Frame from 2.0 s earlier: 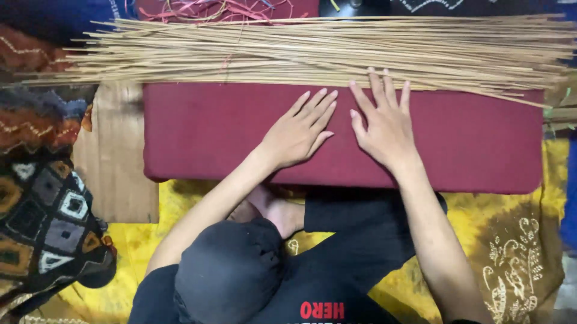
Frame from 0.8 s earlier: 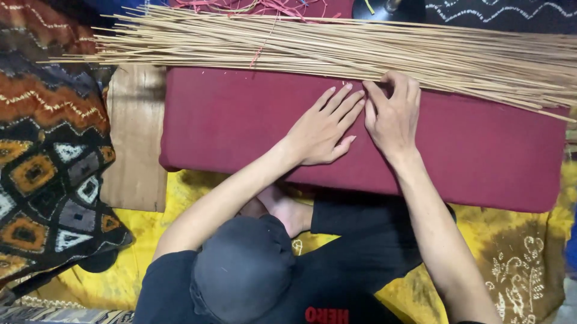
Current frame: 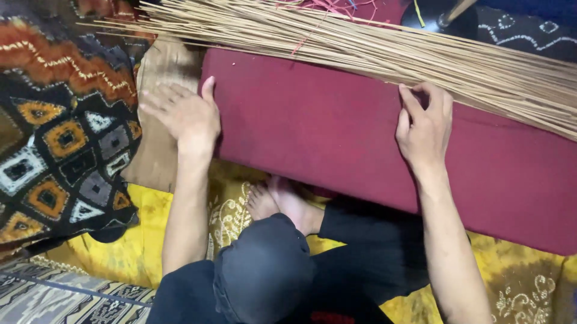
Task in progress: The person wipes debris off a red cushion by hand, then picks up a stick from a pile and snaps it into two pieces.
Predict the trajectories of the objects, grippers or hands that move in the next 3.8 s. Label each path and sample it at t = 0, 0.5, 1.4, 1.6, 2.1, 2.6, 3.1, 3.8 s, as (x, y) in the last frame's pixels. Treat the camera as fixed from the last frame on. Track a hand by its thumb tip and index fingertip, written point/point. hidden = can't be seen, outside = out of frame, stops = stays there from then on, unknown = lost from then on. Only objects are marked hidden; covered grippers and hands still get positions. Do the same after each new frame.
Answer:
thin wooden stick: hidden hidden hidden hidden (334, 68) (352, 73) (321, 108) (250, 119)
left hand: (223, 80)/(181, 79) (233, 81)/(219, 65) (214, 83)/(205, 68) (282, 89)/(280, 62) (363, 60)/(367, 58) (367, 72)/(380, 67) (378, 123)/(397, 121) (382, 146)/(393, 147)
right hand: (404, 110)/(400, 90) (414, 115)/(408, 95) (410, 113)/(404, 92) (406, 106)/(400, 90) (424, 97)/(430, 86) (465, 90)/(463, 90) (449, 142)/(443, 135) (418, 154)/(413, 147)

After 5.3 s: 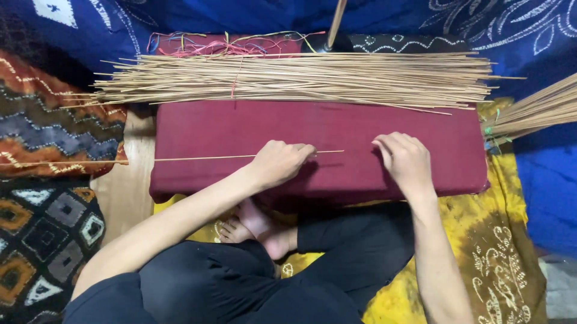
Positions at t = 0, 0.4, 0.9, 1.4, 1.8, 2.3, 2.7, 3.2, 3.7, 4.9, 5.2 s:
thin wooden stick: (126, 161) (127, 165) (133, 175) (132, 170) (166, 154) (209, 151) (217, 150) (254, 152) (281, 147) (334, 146) (370, 148)
left hand: (303, 156)/(310, 153) (309, 158)/(316, 153) (308, 150)/(315, 146) (313, 151)/(322, 147) (314, 153)/(319, 152) (315, 155)/(318, 154) (308, 153)/(311, 153) (306, 153)/(310, 153) (303, 152)/(306, 151) (293, 150)/(299, 147) (297, 145)/(302, 143)
right hand: (371, 145)/(370, 142) (383, 142)/(369, 133) (382, 130)/(384, 125) (344, 151)/(340, 144) (342, 153)/(333, 148) (350, 151)/(345, 147) (342, 150)/(336, 147) (335, 151)/(333, 148) (341, 150)/(336, 145) stops

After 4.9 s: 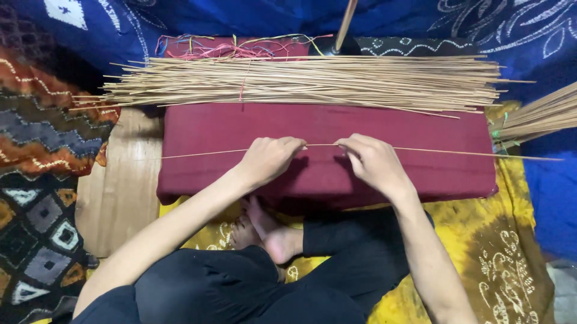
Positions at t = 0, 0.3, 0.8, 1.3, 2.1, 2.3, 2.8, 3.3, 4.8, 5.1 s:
thin wooden stick: (338, 145) (373, 147) (407, 153) (431, 154) (462, 163) (469, 135) (467, 160) (441, 148) (347, 133) (350, 133)
left hand: (297, 149)/(302, 146) (301, 144)/(306, 142) (302, 145)/(306, 143) (295, 141)/(298, 139) (296, 147)/(301, 145) (292, 145)/(299, 144) (282, 129)/(292, 119) (274, 132)/(283, 129) (309, 129)/(317, 130) (309, 126)/(316, 126)
right hand: (344, 151)/(335, 146) (345, 149)/(337, 144) (334, 149)/(327, 144) (339, 144)/(335, 140) (327, 148)/(322, 144) (328, 145)/(323, 143) (322, 133)/(315, 131) (319, 140)/(310, 141) (335, 139)/(327, 135) (339, 137)/(331, 133)

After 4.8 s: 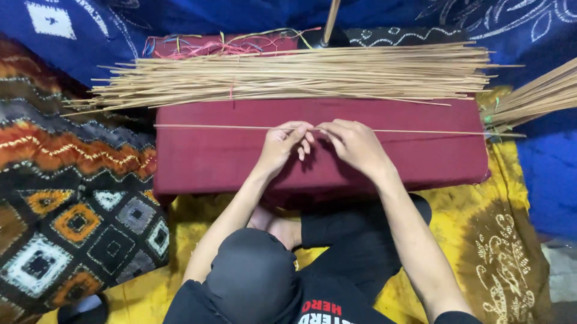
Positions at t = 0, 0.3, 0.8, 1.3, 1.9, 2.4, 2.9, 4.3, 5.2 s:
thin wooden stick: (341, 130) (343, 129) (323, 124) (311, 126) (314, 116) (312, 136) (285, 140) (244, 146) (180, 153)
left hand: (302, 126)/(310, 127) (302, 124)/(309, 123) (301, 123)/(309, 121) (305, 123)/(312, 121) (317, 144)/(321, 151) (317, 136)/(318, 133) (315, 140)/(318, 140) (315, 140)/(320, 146) (318, 144)/(320, 152)
right hand: (328, 135)/(320, 132) (332, 133)/(324, 130) (334, 126)/(329, 122) (333, 127)/(329, 124) (355, 123)/(351, 120) (345, 137)/(340, 134) (338, 139)/(334, 135) (338, 140)/(336, 136) (337, 144)/(334, 140)

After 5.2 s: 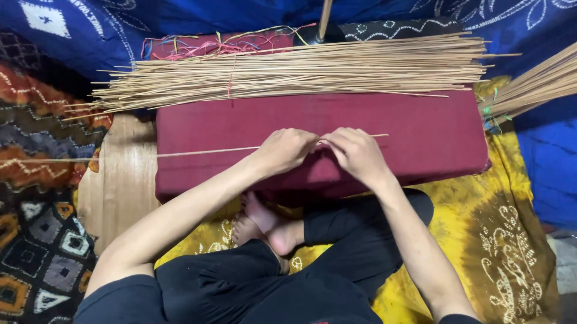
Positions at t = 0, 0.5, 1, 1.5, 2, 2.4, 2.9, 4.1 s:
thin wooden stick: (171, 155) (139, 162) (124, 156) (121, 149) (124, 151) (120, 154) (120, 157) (135, 144)
right hand: (330, 142)/(327, 138) (334, 142)/(333, 138) (338, 143)/(335, 140) (336, 142)/(333, 147) (340, 144)/(336, 152) (331, 144)/(331, 149) (334, 140)/(339, 154) (334, 147)/(332, 142)

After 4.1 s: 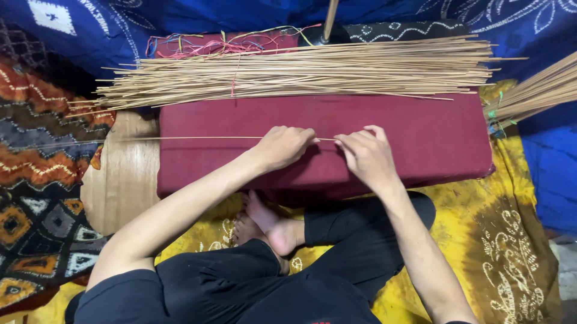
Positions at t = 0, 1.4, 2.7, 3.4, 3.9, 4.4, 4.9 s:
thin wooden stick: (140, 139) (239, 136) (307, 138) (348, 136) (387, 144) (417, 148) (434, 151)
left hand: (307, 141)/(310, 141) (308, 141)/(312, 140) (307, 138)/(312, 137) (304, 136)/(307, 135) (301, 137)/(305, 135) (300, 139)/(305, 137) (294, 134)/(296, 134)
right hand: (338, 144)/(336, 139) (337, 144)/(334, 140) (335, 140)/(331, 136) (337, 139)/(333, 136) (335, 141)/(330, 137) (326, 141)/(324, 138) (334, 136)/(330, 134)

